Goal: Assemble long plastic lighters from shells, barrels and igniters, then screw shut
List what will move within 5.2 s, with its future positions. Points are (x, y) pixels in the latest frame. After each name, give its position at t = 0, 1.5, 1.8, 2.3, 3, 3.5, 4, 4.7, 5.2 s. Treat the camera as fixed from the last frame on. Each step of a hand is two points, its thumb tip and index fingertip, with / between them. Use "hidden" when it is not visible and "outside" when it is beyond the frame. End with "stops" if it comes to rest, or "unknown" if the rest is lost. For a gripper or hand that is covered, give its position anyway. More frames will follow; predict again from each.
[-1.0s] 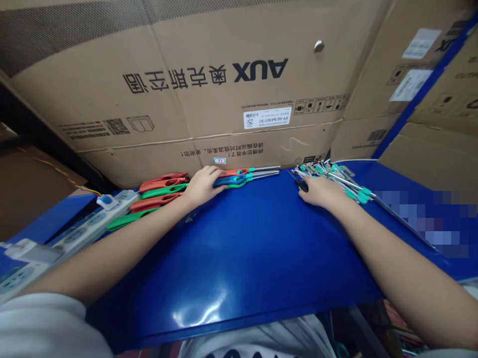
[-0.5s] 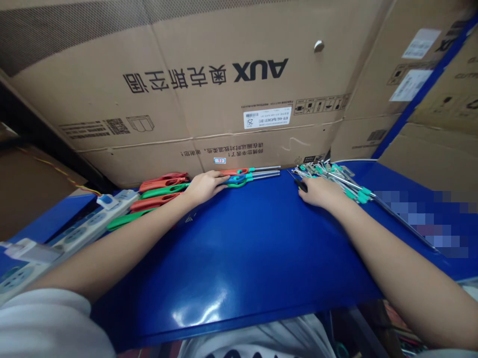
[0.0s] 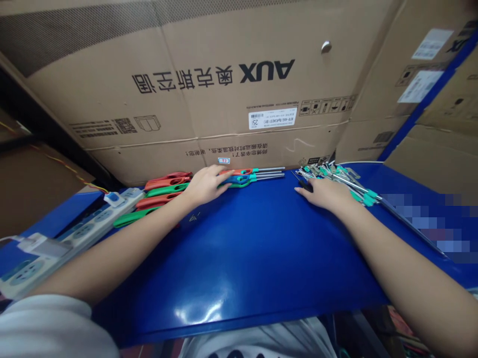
green lighter shell half (cover): (133, 217) (274, 227) (259, 235) (247, 229) (250, 222) (254, 220) stops
green lighter shell half (base): (133, 220) (274, 230) (259, 239) (246, 233) (256, 245) stops
metal barrel with teal collar and wires: hidden hidden hidden hidden hidden hidden hidden (360, 188) (332, 194)
left hand: (228, 182)/(233, 172) (270, 241)/(266, 245) (262, 252)/(266, 224) (241, 237)/(247, 218) (242, 232)/(241, 210) (252, 258)/(254, 240) (251, 255)/(254, 239) stops
right hand: (297, 187)/(309, 187) (274, 237)/(268, 230) (279, 245)/(274, 235) (268, 241)/(274, 231) (270, 239)/(289, 235) (339, 179)/(348, 181) (353, 194)/(364, 191) (356, 185)/(361, 185) unknown

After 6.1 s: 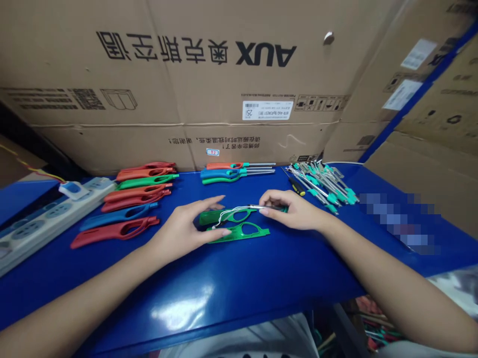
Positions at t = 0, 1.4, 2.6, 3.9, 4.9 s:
metal barrel with teal collar and wires: (258, 208) (248, 227) (267, 229) stops
left hand: (229, 234)/(228, 201) (238, 237)/(240, 227) (232, 229)/(237, 228) (232, 233)/(237, 234) (223, 243)/(232, 237)
right hand: (261, 212)/(262, 212) (253, 230)/(248, 227) (272, 230)/(275, 230) (273, 229)/(277, 231) (272, 230)/(272, 230)

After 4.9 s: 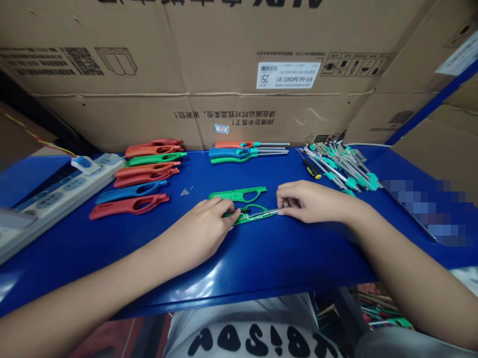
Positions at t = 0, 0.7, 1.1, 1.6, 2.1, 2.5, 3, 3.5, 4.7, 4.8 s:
metal barrel with teal collar and wires: (275, 211) (284, 208) (285, 208) (281, 212) (275, 215) (275, 213) (275, 212) (274, 212) (287, 210) (287, 210)
left hand: (233, 223)/(241, 217) (236, 224)/(247, 208) (237, 224)/(253, 212) (233, 225)/(246, 219) (240, 225)/(250, 224) (239, 227)/(248, 228) (241, 227)/(247, 230) (239, 227)/(245, 232) (235, 223)/(246, 213) (235, 223)/(246, 213)
right hand: (283, 213)/(283, 212) (256, 211)/(257, 213) (257, 211)/(259, 217) (267, 221)/(265, 217) (267, 222)/(268, 220) (260, 218)/(262, 220) (260, 217)/(261, 221) (261, 220)/(264, 221) (308, 160)/(302, 157) (325, 158)/(321, 157)

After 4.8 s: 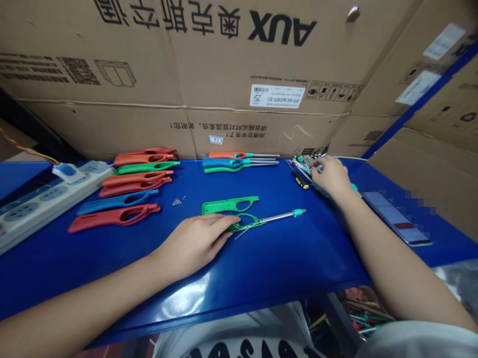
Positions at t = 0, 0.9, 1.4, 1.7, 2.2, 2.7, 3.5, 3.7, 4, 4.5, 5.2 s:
green lighter shell half (base): (237, 225) (236, 225) (234, 225) (233, 225) (233, 226) (232, 227) (232, 226) (233, 226) (231, 226) (229, 230) (228, 230)
small teal plastic trigger: hidden hidden (302, 165) (277, 194) (274, 200) (273, 199) (274, 204) (274, 201) (274, 200) (246, 219) (241, 224)
left hand: (229, 232)/(240, 222) (229, 233)/(240, 217) (228, 232)/(237, 208) (228, 233)/(238, 208) (230, 233)/(234, 206) (224, 234)/(235, 215) (225, 233)/(236, 215) (227, 234)/(238, 218) (228, 235)/(238, 217) (229, 238)/(236, 225) (230, 238)/(234, 225)
right hand: (312, 169)/(308, 168) (316, 177)/(317, 172) (300, 172)/(305, 168) (276, 201)/(277, 191) (273, 204)/(270, 200) (280, 202)/(270, 197) (274, 201)/(273, 201) (273, 193)/(271, 196) (276, 205)/(280, 201) (257, 222)/(255, 224) (250, 225)/(249, 228)

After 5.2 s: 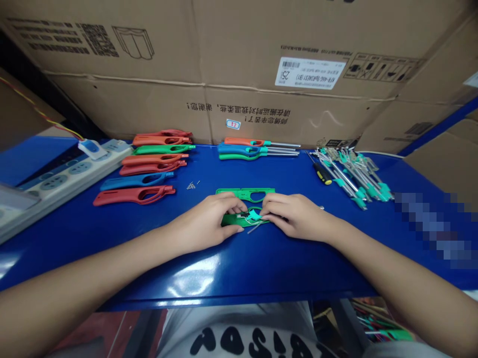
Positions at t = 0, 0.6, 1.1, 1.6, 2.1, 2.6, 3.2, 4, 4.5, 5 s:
green lighter shell half (base): (240, 219) (240, 219) (245, 219) (252, 216) (252, 216) (251, 217) (249, 217) (254, 219) stops
clear lighter gas tank: hidden hidden hidden hidden hidden hidden (328, 143) (232, 177) (241, 181) (248, 196)
left hand: (242, 228)/(248, 215) (242, 228)/(249, 215) (243, 227)/(261, 209) (240, 229)/(264, 221) (240, 227)/(265, 221) (242, 226)/(265, 220) (252, 224)/(262, 207) (246, 187)/(248, 191) (251, 195)/(242, 192) (257, 209)/(246, 206)
right hand: (264, 217)/(262, 219) (266, 222)/(263, 224) (285, 187)/(275, 184) (331, 160)/(332, 155) (321, 159)/(320, 161) (320, 159)/(323, 164) (324, 149)/(320, 148) (264, 227)/(244, 206) (265, 237)/(256, 235) (263, 239)/(263, 238)

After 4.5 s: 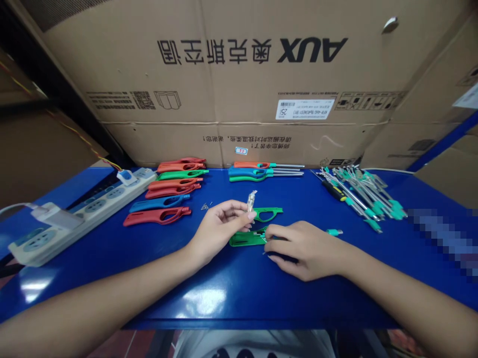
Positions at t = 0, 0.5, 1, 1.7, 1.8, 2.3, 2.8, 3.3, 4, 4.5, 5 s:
clear lighter gas tank: (251, 202) (257, 216) (260, 222) (262, 226) (261, 227) (261, 228) (261, 226) (261, 227) (260, 229) (266, 232) (266, 231)
left hand: (260, 215)/(252, 212) (266, 227)/(256, 225) (264, 228)/(263, 226) (265, 231)/(266, 231) (265, 231)/(266, 230) (266, 233)/(266, 232) (266, 231)/(266, 232) (266, 232)/(266, 232) (267, 233)/(267, 234) (267, 237)/(268, 237) (268, 237)/(271, 237)
right hand: (275, 257)/(267, 255) (274, 259)/(274, 258) (273, 254)/(273, 255) (275, 229)/(273, 234) (276, 227)/(271, 231) (277, 228)/(273, 232) (278, 224)/(273, 227) (277, 222)/(274, 227) (276, 225)/(280, 233) (275, 231)/(281, 235) (274, 230)/(281, 235)

